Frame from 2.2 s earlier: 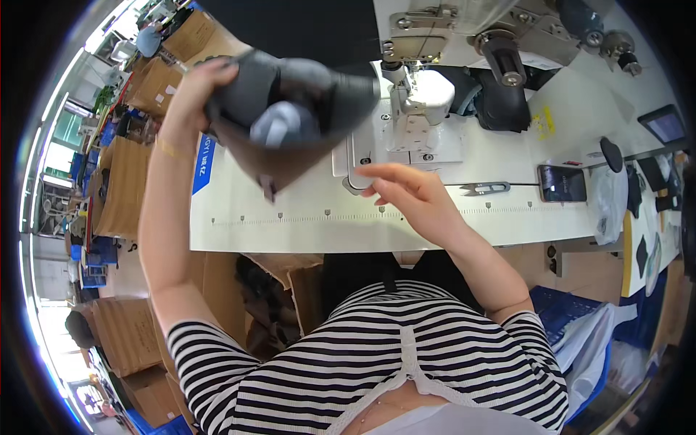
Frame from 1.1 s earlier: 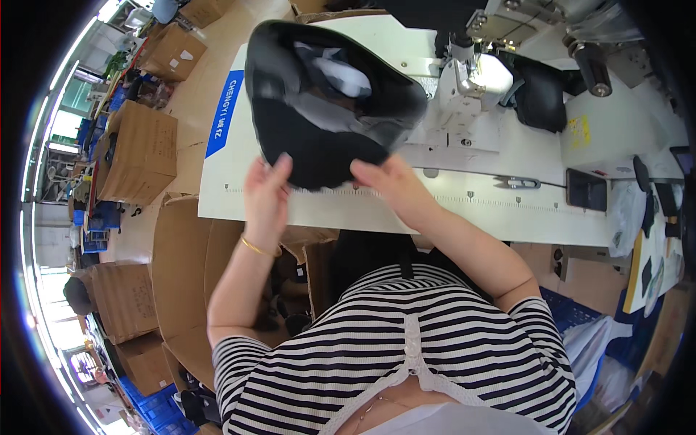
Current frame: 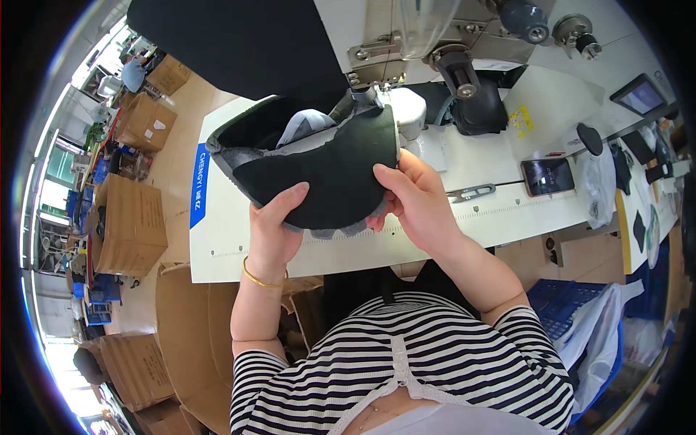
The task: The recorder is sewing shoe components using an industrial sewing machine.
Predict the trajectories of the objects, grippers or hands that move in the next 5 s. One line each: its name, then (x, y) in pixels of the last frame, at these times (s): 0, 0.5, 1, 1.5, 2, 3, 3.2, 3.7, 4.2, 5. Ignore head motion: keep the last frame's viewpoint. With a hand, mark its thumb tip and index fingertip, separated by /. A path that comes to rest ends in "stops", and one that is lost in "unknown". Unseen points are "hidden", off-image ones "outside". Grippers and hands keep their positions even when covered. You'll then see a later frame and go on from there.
brown boot upper with dark lining: (310, 161) (313, 162) (309, 157) (309, 146) (302, 139) (293, 148) (297, 153) (305, 166) (306, 165) (301, 172)
left hand: (301, 193)/(303, 167) (300, 194)/(299, 162) (307, 199)/(302, 159) (309, 177)/(301, 140) (324, 162)/(308, 121) (348, 140)/(344, 129) (350, 137)/(349, 129) (386, 162)/(380, 154) (236, 94)/(257, 94) (224, 124)/(229, 113)
right hand: (382, 167)/(368, 168) (381, 167)/(367, 170) (377, 184)/(363, 179) (381, 156)/(366, 163) (382, 147)/(369, 156) (386, 135)/(375, 145) (386, 134)/(376, 145) (393, 132)/(384, 149) (368, 147)/(346, 153) (384, 140)/(366, 143)

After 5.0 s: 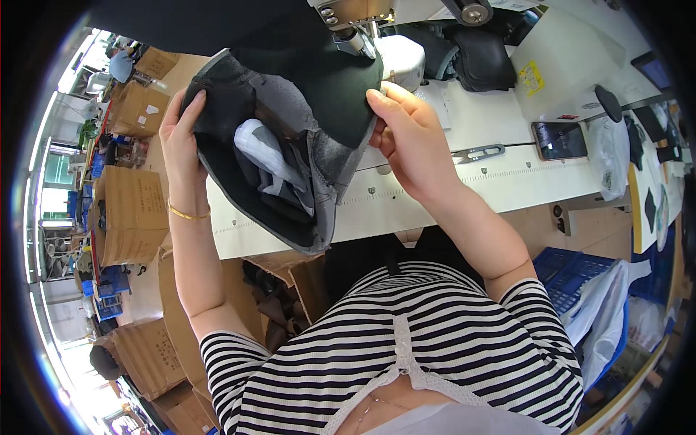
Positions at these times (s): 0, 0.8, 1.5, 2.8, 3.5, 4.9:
brown boot upper with dark lining: (285, 136) (291, 127) (293, 113) hidden hidden hidden
brown boot upper with dark lining: hidden hidden hidden hidden (246, 327) (299, 286)
left hand: (201, 95)/(206, 83) (185, 129)/(190, 112) (188, 115)/(190, 100) outside (275, 336)/(268, 344) (341, 282)/(326, 287)
right hand: (376, 92)/(356, 97) (388, 96)/(363, 86) (395, 89)/(369, 88) (361, 219)/(348, 227) (281, 279)/(270, 277) (219, 259)/(197, 244)

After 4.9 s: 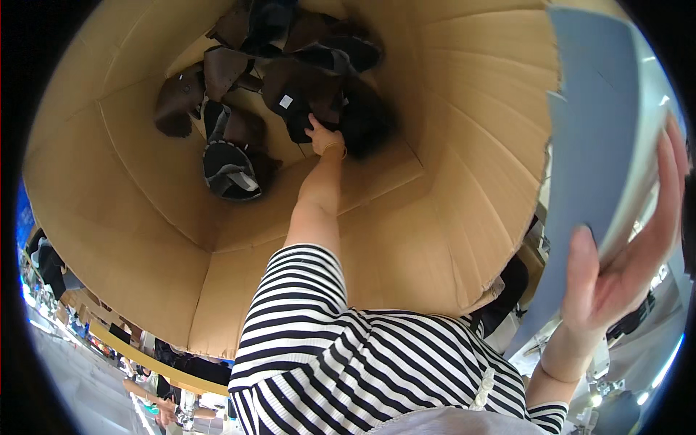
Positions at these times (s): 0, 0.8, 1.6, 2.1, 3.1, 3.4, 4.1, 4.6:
brown boot upper with dark lining: hidden (113, 103) (580, 395) (563, 379) (563, 371) (581, 358) (585, 369) (591, 378)
brown boot upper with dark lining: (304, 100) outside outside hidden hidden hidden hidden hidden
left hand: (331, 135)/(309, 115) (124, 306)/(71, 268) unknown

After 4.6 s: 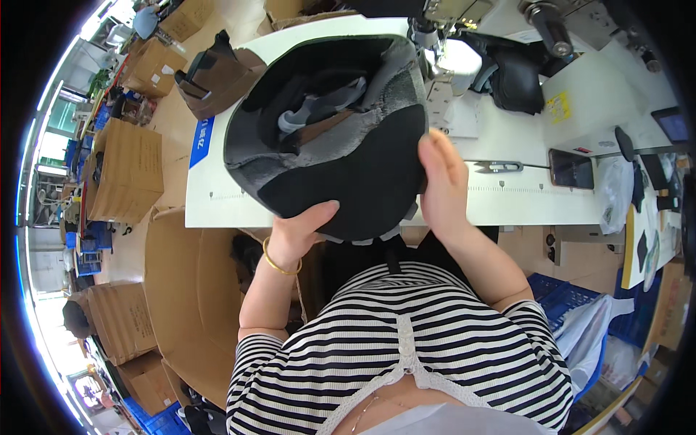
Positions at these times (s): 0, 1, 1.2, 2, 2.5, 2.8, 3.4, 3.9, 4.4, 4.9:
brown boot upper with dark lining: (332, 139) (344, 93) (340, 94) (341, 91) (340, 81) (341, 73) (340, 65) (340, 69) (337, 81) (340, 98)
left hand: (333, 207)/(338, 180) (327, 126)/(338, 101) (325, 125)/(336, 103) (327, 121)/(334, 88) (338, 98)/(348, 85) (342, 91)/(354, 79) (362, 79)/(366, 63) (385, 77)/(387, 65) (409, 77)/(426, 84) (375, 231)/(391, 203)
right hand: (422, 143)/(405, 135) (433, 102)/(411, 113) (433, 103)/(411, 117) (433, 113)/(413, 104) (435, 104)/(412, 109) (438, 99)/(413, 110) (439, 92)/(418, 105) (439, 90)/(417, 94) (447, 89)/(428, 85) (459, 99)/(433, 103)

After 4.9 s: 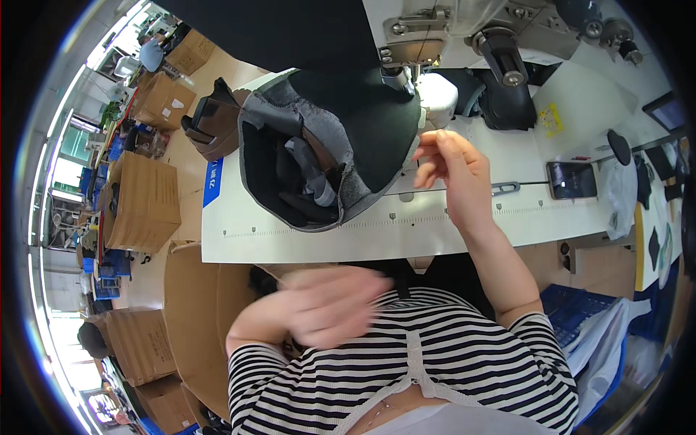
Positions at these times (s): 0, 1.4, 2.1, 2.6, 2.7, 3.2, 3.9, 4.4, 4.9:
brown boot upper with dark lining: (214, 123) (214, 123) (214, 123) (214, 123) (214, 123) (214, 123) (214, 123) (211, 152) (316, 217)
left hand: (365, 270)/(373, 246) (226, 127)/(238, 123) (221, 135)/(229, 128) (223, 131)/(230, 122) (223, 130)/(231, 122) (231, 125)/(237, 117) (216, 4)/(203, 4) (209, 127)/(209, 120) (186, 117)/(201, 120)
right hand: (439, 134)/(415, 140) (405, 157)/(388, 153) (424, 137)/(400, 145) (416, 142)/(400, 132) (416, 142)/(401, 129) (411, 155)/(408, 130) (409, 224)/(394, 224) (391, 214)/(385, 182) (362, 170)/(368, 170)

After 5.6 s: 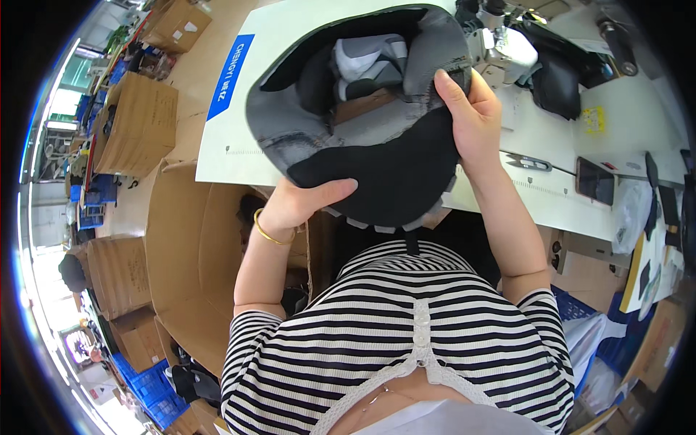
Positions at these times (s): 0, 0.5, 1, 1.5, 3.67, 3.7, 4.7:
brown boot upper with dark lining: (361, 120) (403, 70) (439, 50) (453, 45) (439, 16) (439, 16) (425, 50)
left hand: (333, 178)/(346, 157) (367, 128)/(377, 107) (368, 93)/(376, 67) (371, 81)/(380, 53) (435, 56)/(420, 30) (438, 56)/(423, 29) (452, 181)/(454, 135)
right hand: (447, 71)/(438, 70) (462, 126)/(453, 129) (478, 103)/(472, 120) (479, 103)/(461, 101) (491, 70)/(472, 80) (492, 70)/(472, 80) (492, 72)/(473, 72)

